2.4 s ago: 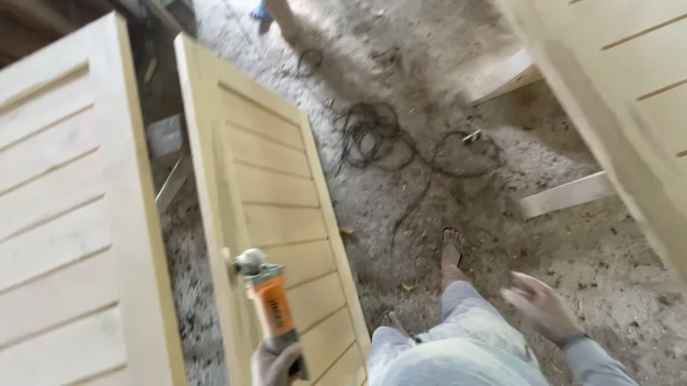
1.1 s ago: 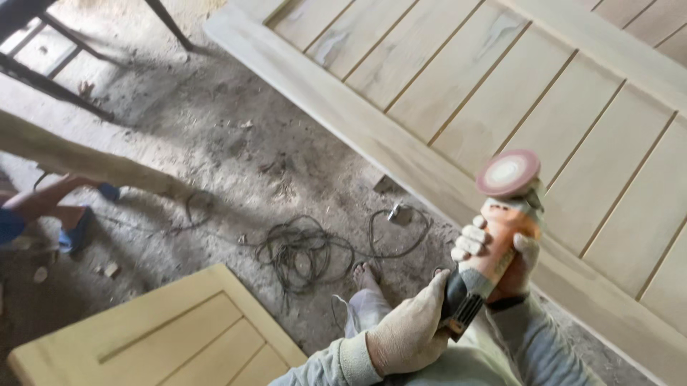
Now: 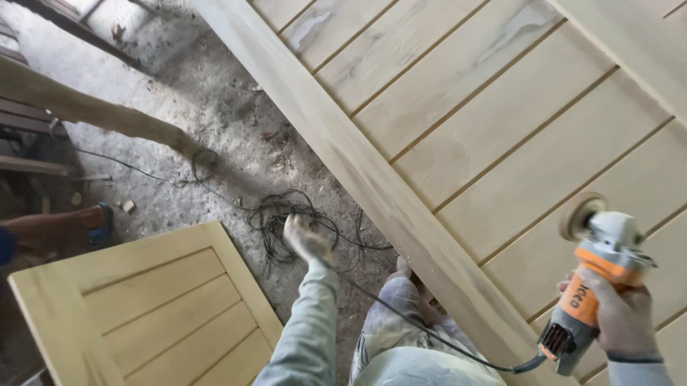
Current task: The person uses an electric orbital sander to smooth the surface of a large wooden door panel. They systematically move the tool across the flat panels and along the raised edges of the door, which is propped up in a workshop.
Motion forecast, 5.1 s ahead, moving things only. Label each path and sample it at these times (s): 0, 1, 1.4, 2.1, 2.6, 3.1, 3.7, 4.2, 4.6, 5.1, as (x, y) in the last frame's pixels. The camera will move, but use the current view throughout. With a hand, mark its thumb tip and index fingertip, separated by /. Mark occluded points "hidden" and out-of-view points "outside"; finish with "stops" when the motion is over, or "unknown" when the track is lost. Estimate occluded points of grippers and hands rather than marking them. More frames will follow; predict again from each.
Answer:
orange and grey electric sander: (593, 281) (421, 152) (414, 153) (459, 199) (495, 231) (551, 213) (650, 169) (602, 173) (502, 204) (582, 187)
black power cord: (370, 297) (403, 258) (408, 264) (425, 278) (436, 267) (447, 264) (460, 254) (449, 265) (440, 257) (465, 257)
left hand: (313, 220)/(303, 216) (367, 173)/(346, 153) (367, 172)/(346, 153) (377, 175)/(357, 156) (387, 173)/(366, 152) (395, 169)/(373, 149) (404, 172)/(380, 152) (410, 173)/(387, 151) (416, 175)/(397, 150) (417, 173)/(397, 149)
right hand: (588, 274)/(584, 262) (410, 168)/(434, 152) (404, 171)/(427, 153) (446, 214)/(471, 198) (482, 245)/(508, 230) (536, 226)/(565, 217) (628, 177)/(642, 172) (579, 184)/(595, 177) (499, 220)/(523, 209) (568, 202)/(592, 189)

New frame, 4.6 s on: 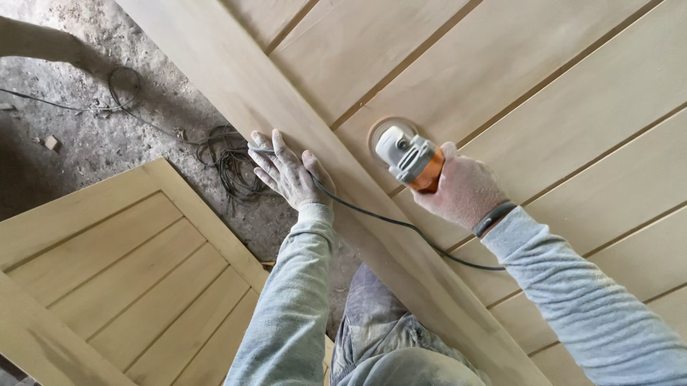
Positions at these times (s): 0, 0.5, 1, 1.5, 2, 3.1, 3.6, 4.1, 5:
orange and grey electric sander: (418, 164) (515, 108) (457, 111) (447, 146) (547, 40) (561, 15) outside (476, 79) (536, 60)
black power cord: (386, 219) (415, 207) (396, 222) (404, 211) (415, 208) (440, 178) (444, 186) (418, 221) (440, 191)
left hand: (308, 154)/(272, 130) (307, 152)/(271, 130) (316, 150)/(277, 126) (317, 147)/(279, 123) (315, 145)/(275, 122) (314, 142)/(277, 119) (321, 142)/(284, 118) (326, 145)/(287, 122) (324, 147)/(287, 123)
right hand: (418, 186)/(445, 161) (500, 135)/(529, 106) (443, 134)/(473, 114) (450, 173)/(479, 141) (511, 71)/(540, 49) (542, 51)/(576, 22) (580, 15)/outside (463, 107)/(496, 89) (523, 91)/(558, 64)

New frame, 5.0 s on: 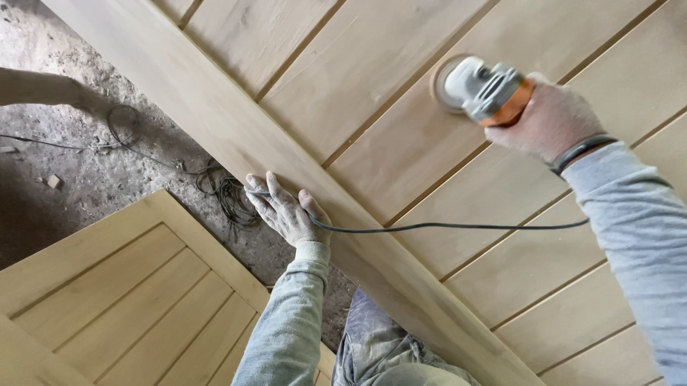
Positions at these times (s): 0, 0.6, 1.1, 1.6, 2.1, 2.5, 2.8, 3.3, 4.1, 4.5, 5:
orange and grey electric sander: (497, 96) (400, 129) (387, 156) (394, 134) (433, 175) (401, 144) (402, 170) (381, 136) (413, 215) (483, 178) (538, 105)
black power cord: (419, 225) (385, 245) (379, 239) (380, 243) (388, 235) (386, 240) (384, 236) (384, 240) (383, 249) (407, 256) (458, 299)
left hand: (303, 191)/(266, 173) (302, 188)/(261, 171) (299, 189)/(259, 172) (301, 190)/(258, 172) (298, 190)/(256, 173) (298, 189)/(257, 172) (296, 188)/(255, 172) (299, 191)/(257, 174) (300, 190)/(262, 173) (297, 201)/(265, 179) (375, 303)/(370, 260)
right hand: (487, 127)/(519, 98) (399, 156)/(427, 128) (394, 181)/(417, 148) (389, 163)/(417, 137) (431, 200)/(455, 170) (397, 173)/(420, 146) (409, 195)/(429, 163) (376, 164)/(404, 136) (415, 238)/(438, 212) (476, 204)/(510, 182) (509, 134)/(535, 114)

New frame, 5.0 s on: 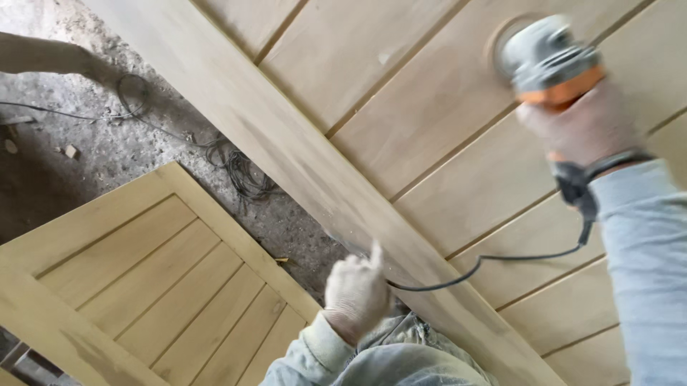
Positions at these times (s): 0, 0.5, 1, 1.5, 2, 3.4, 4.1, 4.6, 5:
orange and grey electric sander: (558, 80) (425, 130) outside outside (516, 18) outside (528, 115) (383, 188) (473, 111)
black power cord: (456, 281) (505, 231) (542, 181) (540, 147) (522, 207) (566, 201) (528, 275) (528, 257) (529, 245)
left hand: (371, 279)/(369, 236) (498, 240)/(470, 182) (619, 77)/(561, 47) outside (588, 105)/(544, 72) outside/(610, 56) (580, 203)/(556, 174) (456, 248)/(455, 232) (555, 179)/(546, 164)
right hand: (524, 110)/(554, 91) (429, 156)/(455, 132) (524, 32)/(557, 20) outside (498, 55)/(530, 46) (600, 24)/(631, 16) (500, 148)/(540, 134) (399, 216)/(422, 196) (477, 136)/(509, 113)

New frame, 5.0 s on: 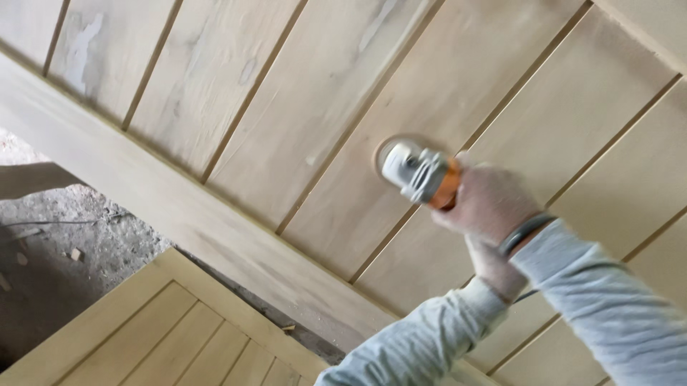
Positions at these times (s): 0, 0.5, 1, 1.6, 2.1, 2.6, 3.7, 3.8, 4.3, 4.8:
orange and grey electric sander: (429, 178) (513, 5) outside (406, 147) (477, 70) outside (454, 36) (490, 8) (513, 63) (403, 208)
black power cord: (524, 296) (529, 203) (484, 213) (494, 279) (550, 230) (519, 217) (484, 257) (494, 243) (538, 251) (531, 242)
left hand: (529, 224)/(518, 209) (601, 74)/(557, 65) (564, 47)/(515, 35) (506, 204)/(484, 183) (587, 140)/(565, 134) (611, 80)/(537, 61) (545, 117)/(518, 104) (574, 97)/(523, 77) (594, 146)/(556, 129) (497, 234)/(504, 227)
right hand: (435, 204)/(459, 176) (495, 51)/(531, 18) (461, 25)/outside (414, 174)/(439, 151) (473, 108)/(509, 83) (505, 39)/(542, 17) (446, 81)/(471, 63) (472, 57)/(499, 32) (490, 101)/(521, 75) (419, 225)/(440, 201)

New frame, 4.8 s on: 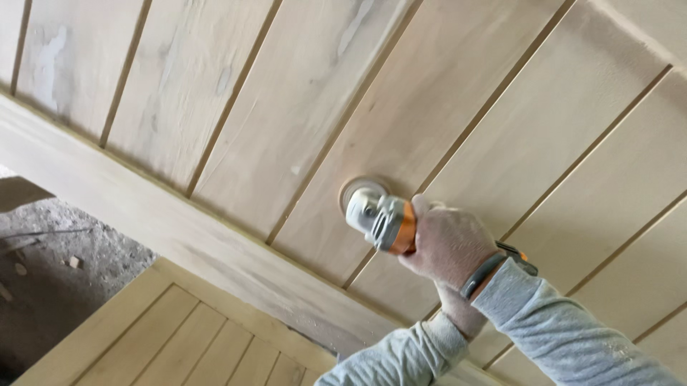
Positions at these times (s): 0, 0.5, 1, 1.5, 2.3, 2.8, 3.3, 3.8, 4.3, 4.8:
orange and grey electric sander: (389, 223) (517, 27) (472, 121) (420, 224) (513, 101) (335, 178) (334, 139) (305, 200) (308, 181) (309, 199)
black power cord: (512, 262) (507, 253) (511, 285) (502, 341) (548, 275) (449, 295) (421, 297) (387, 316) (385, 319) (393, 323)
left hand: (479, 251)/(487, 243) (600, 125)/(543, 100) (553, 195)/(525, 174) (513, 287)/(497, 264) (592, 184)/(532, 156) (429, 210)/(398, 181) (419, 195)/(369, 180) (362, 242)/(354, 205) (388, 235)/(337, 207) (342, 224)/(360, 205)
right hand: (404, 241)/(425, 217) (494, 77)/(531, 51) (458, 155)/(482, 124) (420, 252)/(447, 225) (487, 145)/(520, 118) (340, 208)/(364, 171) (331, 176)/(352, 146) (302, 235)/(324, 199) (299, 216)/(319, 182) (296, 237)/(321, 202)

